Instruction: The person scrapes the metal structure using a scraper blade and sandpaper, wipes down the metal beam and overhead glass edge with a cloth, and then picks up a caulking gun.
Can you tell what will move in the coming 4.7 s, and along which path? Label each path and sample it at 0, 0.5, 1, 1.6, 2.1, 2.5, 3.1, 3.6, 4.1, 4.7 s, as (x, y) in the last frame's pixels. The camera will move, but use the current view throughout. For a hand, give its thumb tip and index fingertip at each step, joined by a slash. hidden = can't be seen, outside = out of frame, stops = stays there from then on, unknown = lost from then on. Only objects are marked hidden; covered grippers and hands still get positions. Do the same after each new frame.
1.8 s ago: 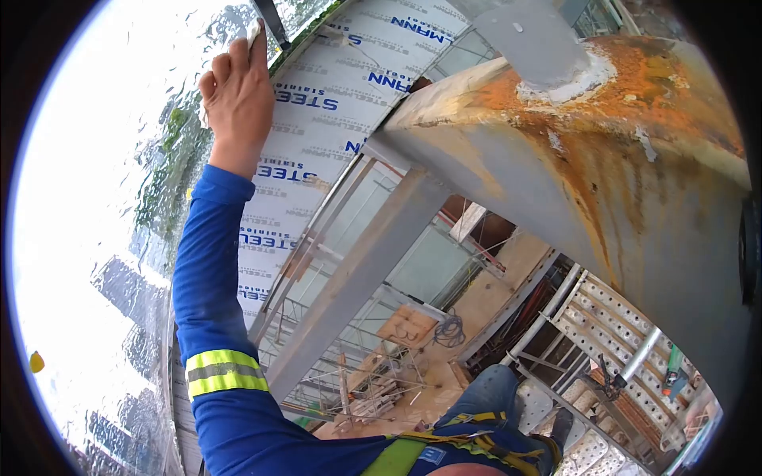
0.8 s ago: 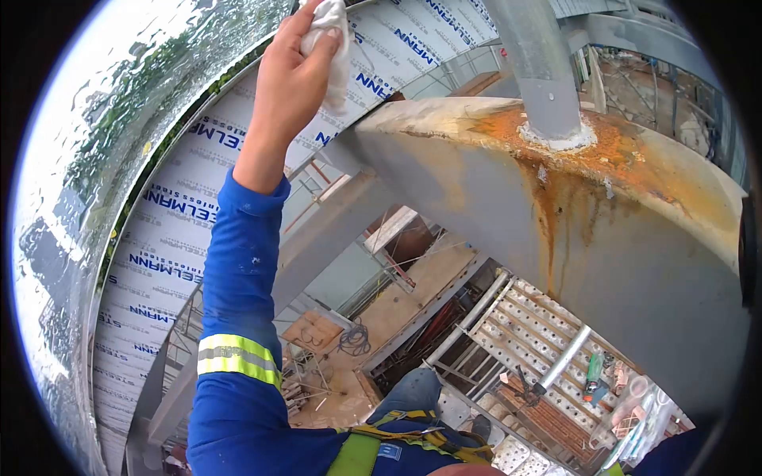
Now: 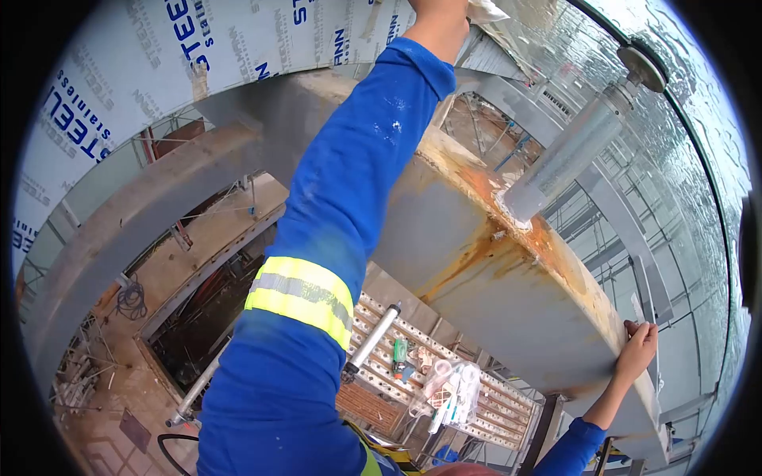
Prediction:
white cloth: (486, 11) (512, 23) (493, 25) (489, 24) (497, 30) (503, 35) (511, 35) (540, 51) (545, 54) (571, 85)
left hand: outside outside outside outside outside outside outside outside outside (538, 12)/outside

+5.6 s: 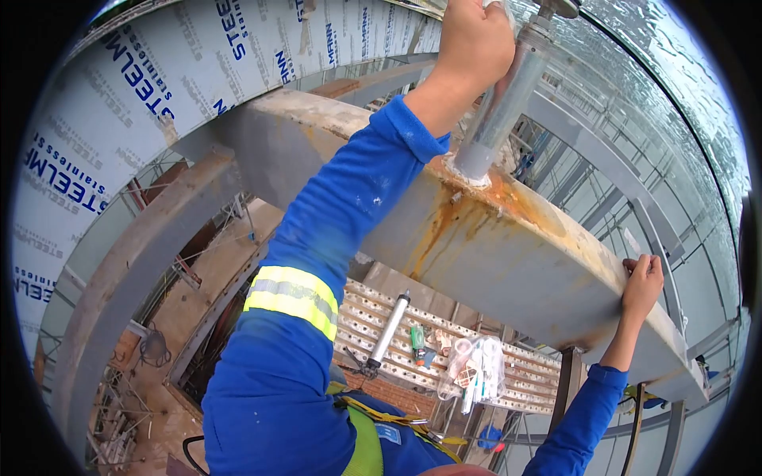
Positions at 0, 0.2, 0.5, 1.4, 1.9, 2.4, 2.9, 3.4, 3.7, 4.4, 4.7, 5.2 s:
white cloth: (500, 7) (505, 7) (512, 8) (519, 13) (492, 13) (354, 73) (509, 3) outside outside (448, 126) (463, 83) (482, 65)
left hand: (493, 3)/outside (502, 11)/outside (505, 14)/outside (508, 14)/outside (478, 17)/outside (361, 64)/(358, 48) (507, 11)/(517, 4) outside outside (454, 68)/(452, 57) (457, 12)/(448, 6) (482, 8)/(493, 16)

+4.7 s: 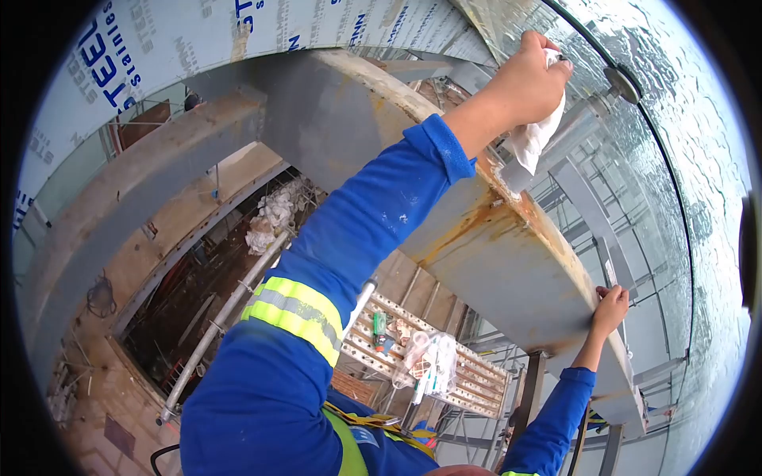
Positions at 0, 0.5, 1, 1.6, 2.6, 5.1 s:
white cloth: (539, 119) (559, 112) (591, 82) hidden hidden (265, 324)
left hand: (563, 68)/(552, 56) (581, 75)/(582, 80) (603, 84)/(598, 71) (614, 79)/(613, 74) (608, 69)/(602, 61) (271, 309)/(282, 318)

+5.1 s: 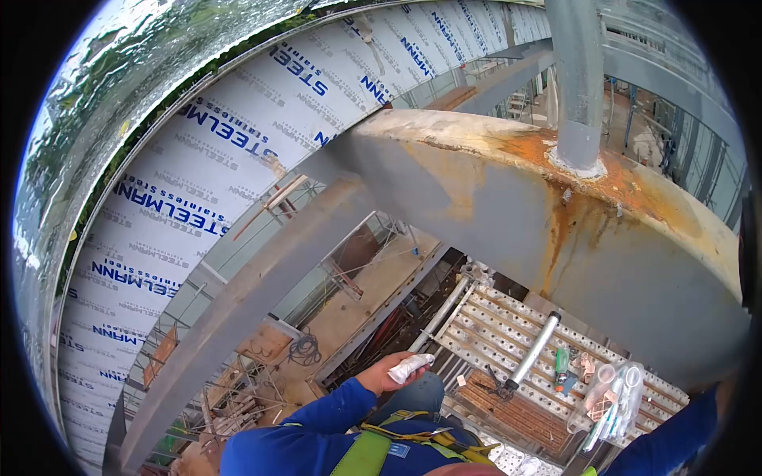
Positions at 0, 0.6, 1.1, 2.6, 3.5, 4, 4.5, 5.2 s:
white cloth: (410, 367) hidden hidden hidden hidden hidden (422, 95) (368, 264)
left hand: (416, 354)/(429, 362) (415, 393)/(435, 384) (455, 470)/(479, 460) unknown

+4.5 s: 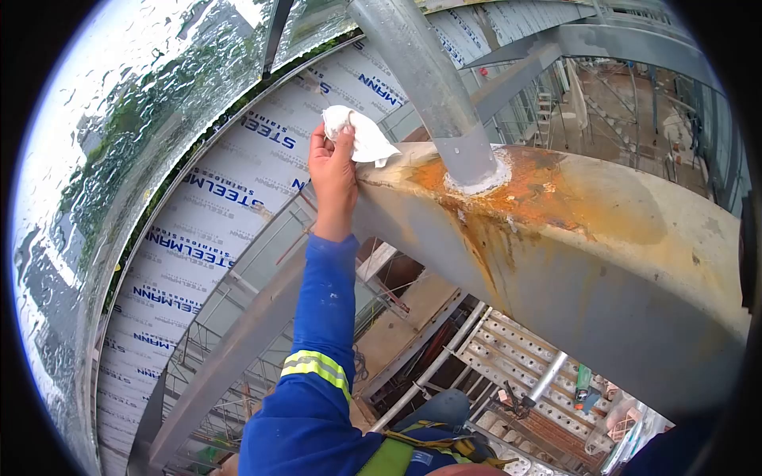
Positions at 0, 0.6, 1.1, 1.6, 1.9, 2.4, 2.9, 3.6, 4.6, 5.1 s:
white cloth: (360, 136) (328, 289) (388, 340) (318, 267) (325, 161) (344, 51) (358, 40) (360, 20) (339, 5) (374, 47)
left hand: (347, 129)/(335, 118) (319, 287)/(318, 271) (382, 351)/(390, 330) (316, 254)/(325, 236) (289, 131)/(290, 121) (319, 56)/(299, 56) (317, 47)/(287, 49) (321, 25)/(289, 24) (335, 12)/outside (326, 38)/(307, 24)

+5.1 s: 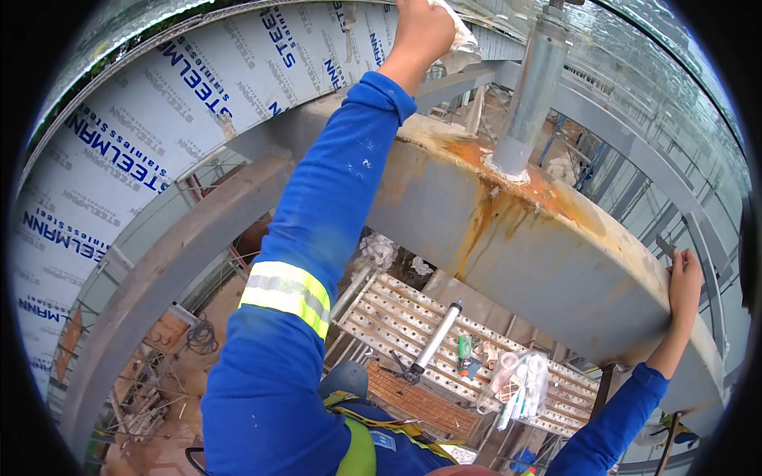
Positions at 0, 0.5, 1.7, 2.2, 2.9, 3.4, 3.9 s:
white cloth: (458, 36) (450, 49) hidden hidden (283, 376) (263, 405) hidden
left hand: (433, 1)/outside (439, 33)/(464, 8) unknown

